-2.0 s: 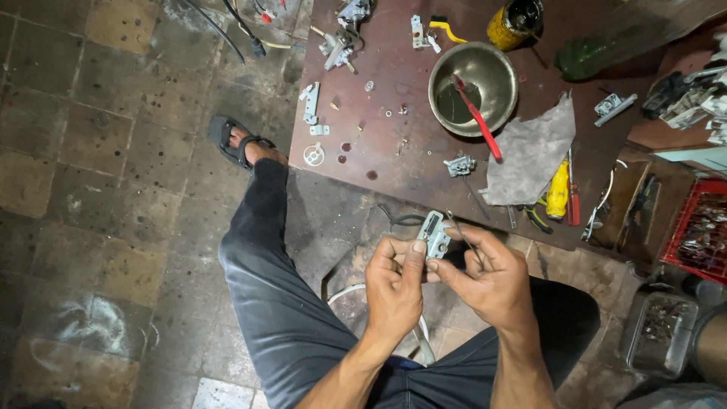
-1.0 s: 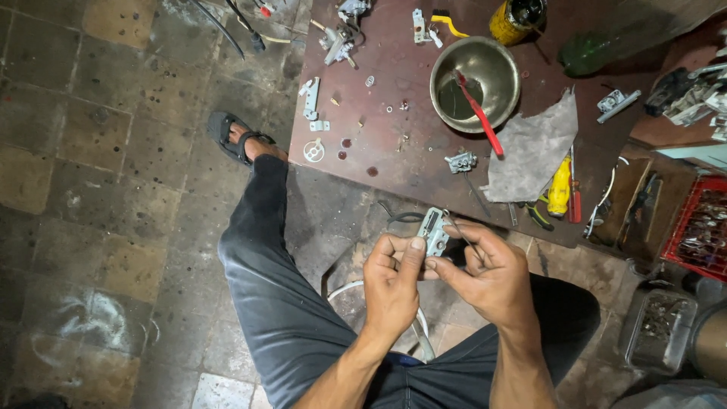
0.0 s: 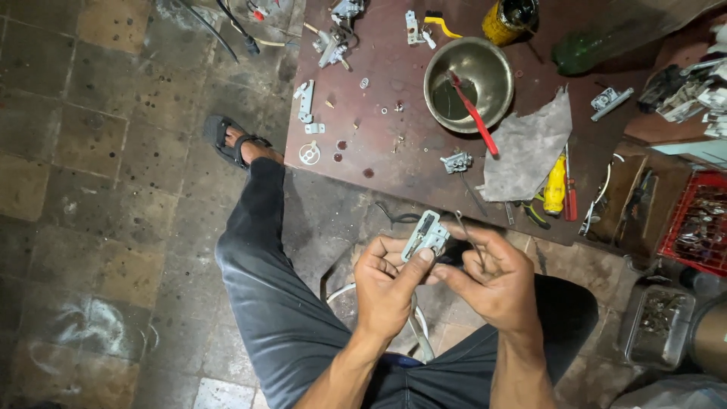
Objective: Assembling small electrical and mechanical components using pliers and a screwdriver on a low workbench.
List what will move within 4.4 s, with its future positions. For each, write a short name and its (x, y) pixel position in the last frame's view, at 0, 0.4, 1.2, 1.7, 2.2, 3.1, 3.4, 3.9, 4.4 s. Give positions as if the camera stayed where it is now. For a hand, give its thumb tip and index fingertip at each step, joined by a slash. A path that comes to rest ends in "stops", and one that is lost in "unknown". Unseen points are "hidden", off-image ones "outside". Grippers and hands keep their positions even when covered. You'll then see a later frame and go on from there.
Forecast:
thin wire pick with looped end: (470, 237) (476, 237) (489, 238) (508, 277) (477, 284) (486, 280) (487, 246) (473, 231) (480, 222)
left hand: (426, 258)/(419, 250) (423, 258)/(415, 249) (419, 255)/(415, 244) (420, 257)/(411, 245) (423, 259)/(415, 245) (421, 256)/(413, 241) (423, 258)/(414, 243) (426, 267)/(416, 250) (411, 256)/(420, 232)
right hand: (441, 277)/(453, 231) (449, 265)/(455, 233) (470, 253)/(476, 238) (479, 265)/(483, 260) (452, 265)/(454, 263) (462, 268)/(467, 265) (471, 244)/(462, 224) (443, 256)/(447, 252) (451, 242)/(450, 239)

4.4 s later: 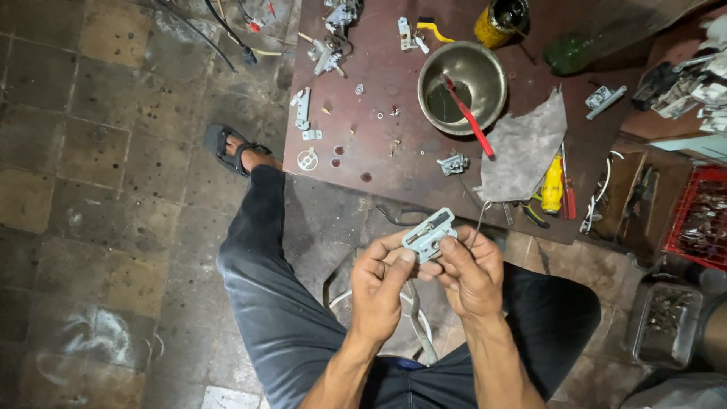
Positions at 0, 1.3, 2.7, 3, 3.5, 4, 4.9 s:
slotted grey metal igniter bracket: (429, 234) (415, 233) (413, 233) (389, 223) (389, 224) (401, 226) (437, 230)
thin wire pick with looped end: (478, 225) (469, 262) (469, 264) (498, 215) (514, 160) (522, 169) (522, 169)
left hand: (409, 259)/(418, 236) (414, 259)/(404, 242) (409, 257)/(403, 237) (385, 240)/(375, 227) (388, 240)/(378, 226) (402, 244)/(392, 227) (427, 235)/(428, 224)
right hand: (449, 245)/(449, 242) (487, 265)/(478, 251) (484, 266)/(490, 248) (500, 205)/(505, 208) (509, 166)/(522, 157) (413, 240)/(412, 236) (440, 248)/(450, 245)

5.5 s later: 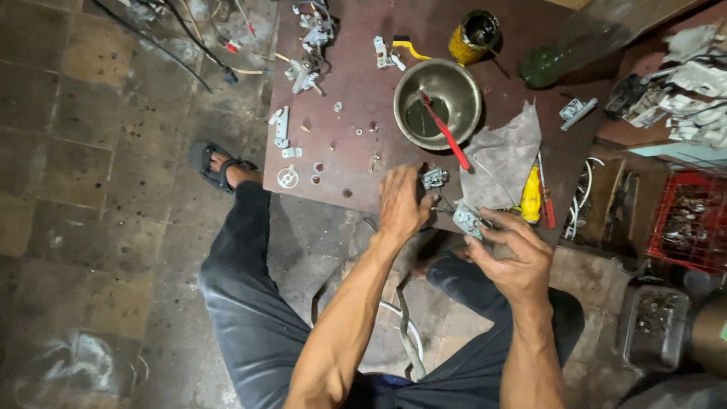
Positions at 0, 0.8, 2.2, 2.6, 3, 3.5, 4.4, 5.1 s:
slotted grey metal igniter bracket: (468, 220) (492, 209) (433, 240) (440, 233) (431, 238) (429, 242) (408, 245) (402, 242)
small grey metal valve body: (434, 178) (422, 199) (414, 249) (419, 244) (414, 249) (413, 252) hidden hidden
left hand: (434, 200)/(424, 165) (428, 218)/(419, 192) (430, 263)/(430, 233) (430, 263)/(431, 231) (432, 262)/(432, 231) (429, 264)/(430, 233) (416, 256)/(413, 237) (413, 254)/(411, 239)
right hand: (468, 236)/(479, 236) (487, 219)/(504, 218) (436, 256)/(447, 257) (444, 250)/(458, 248) (435, 255)/(448, 255) (431, 258)/(442, 258) (414, 263)/(420, 269) (407, 260)/(411, 257)

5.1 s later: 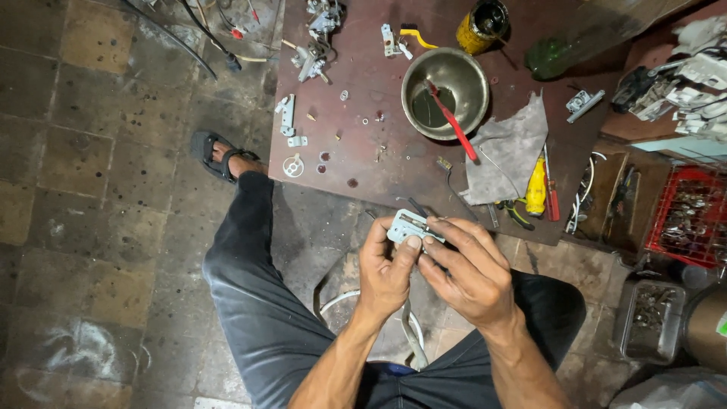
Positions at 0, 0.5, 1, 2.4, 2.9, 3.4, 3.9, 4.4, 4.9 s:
slotted grey metal igniter bracket: (411, 228) (411, 229) (412, 231) (326, 201) (338, 203) (361, 211) (370, 210) (370, 212) (371, 218)
left hand: (421, 241)/(419, 226) (424, 242)/(419, 224) (424, 244)/(421, 225) (321, 204)/(315, 197) (336, 209)/(328, 198) (360, 217)/(352, 204) (368, 217)/(362, 206) (370, 218)/(362, 205) (377, 226)/(365, 212)
right hand: (417, 245)/(422, 242) (417, 247)/(426, 246) (417, 247)/(426, 247) (389, 161)/(387, 156) (392, 175)/(390, 169) (382, 222)/(382, 217) (390, 219)/(391, 217) (390, 220)/(391, 220) (389, 227)/(388, 223)

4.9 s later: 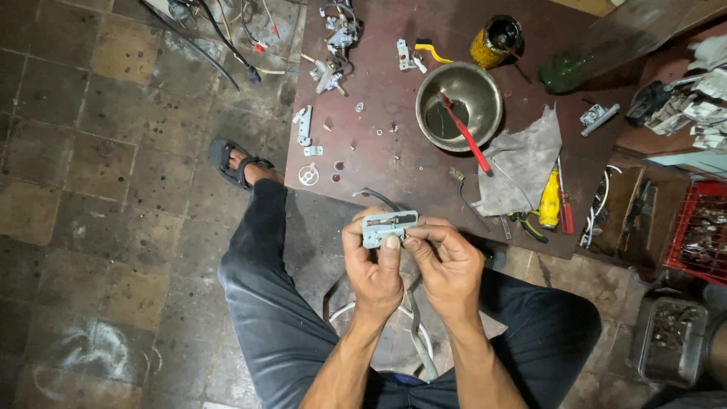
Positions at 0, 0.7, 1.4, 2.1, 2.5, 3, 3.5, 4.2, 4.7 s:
slotted grey metal igniter bracket: (390, 228) (400, 234) (409, 232) (386, 223) (390, 220) (392, 218) (397, 223) (417, 237) (424, 243)
small grey metal valve body: hidden (391, 245) (400, 242) hidden hidden hidden hidden (405, 247) (409, 253)
red-handled screwdriver: (566, 207) (566, 207) (566, 207) (566, 207) (579, 198) (548, 262) (475, 274) (494, 286) (560, 363)
left hand: (396, 236)/(384, 222) (412, 247)/(391, 236) (418, 241)/(401, 230) (390, 226)/(377, 219) (394, 227)/(383, 223) (398, 224)/(385, 214) (405, 234)/(389, 218) (427, 246)/(408, 231) (431, 251)/(417, 239)
right hand: (407, 237)/(407, 233) (415, 233)/(416, 234) (439, 232)/(421, 247) (567, 196)/(569, 180) (563, 189)/(566, 181) (532, 238)/(527, 224) (450, 268)/(443, 248) (459, 272)/(462, 270) (455, 281)/(464, 253)

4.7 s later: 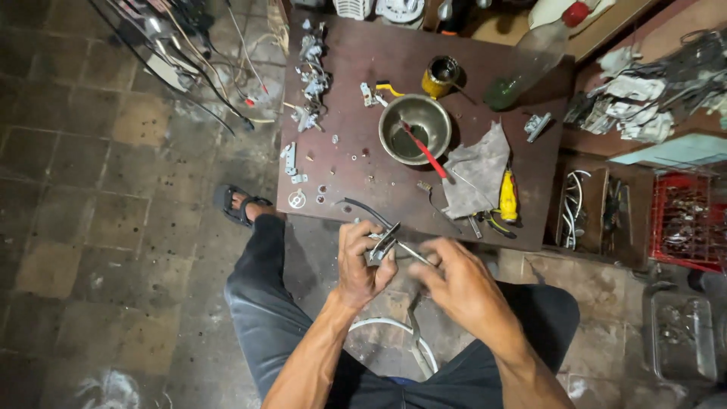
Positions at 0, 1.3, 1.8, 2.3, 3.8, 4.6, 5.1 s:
slotted grey metal igniter bracket: (385, 242) (391, 272) (389, 270) (388, 274) (378, 262) (346, 249) (363, 241)
red-handled screwdriver: (437, 268) outside outside outside (415, 378) (348, 192) (335, 226)
left hand: (393, 250)/(377, 238) (400, 280)/(384, 268) (399, 277)/(384, 265) (400, 281)/(382, 268) (385, 270)/(369, 262) (349, 252)/(332, 243) (365, 249)/(356, 231)
right hand: (415, 271)/(422, 250) (438, 280)/(442, 272) (438, 289)/(440, 282) (432, 289)/(440, 276) (406, 276)/(421, 271) (366, 187)/(372, 187) (366, 225)/(364, 216)

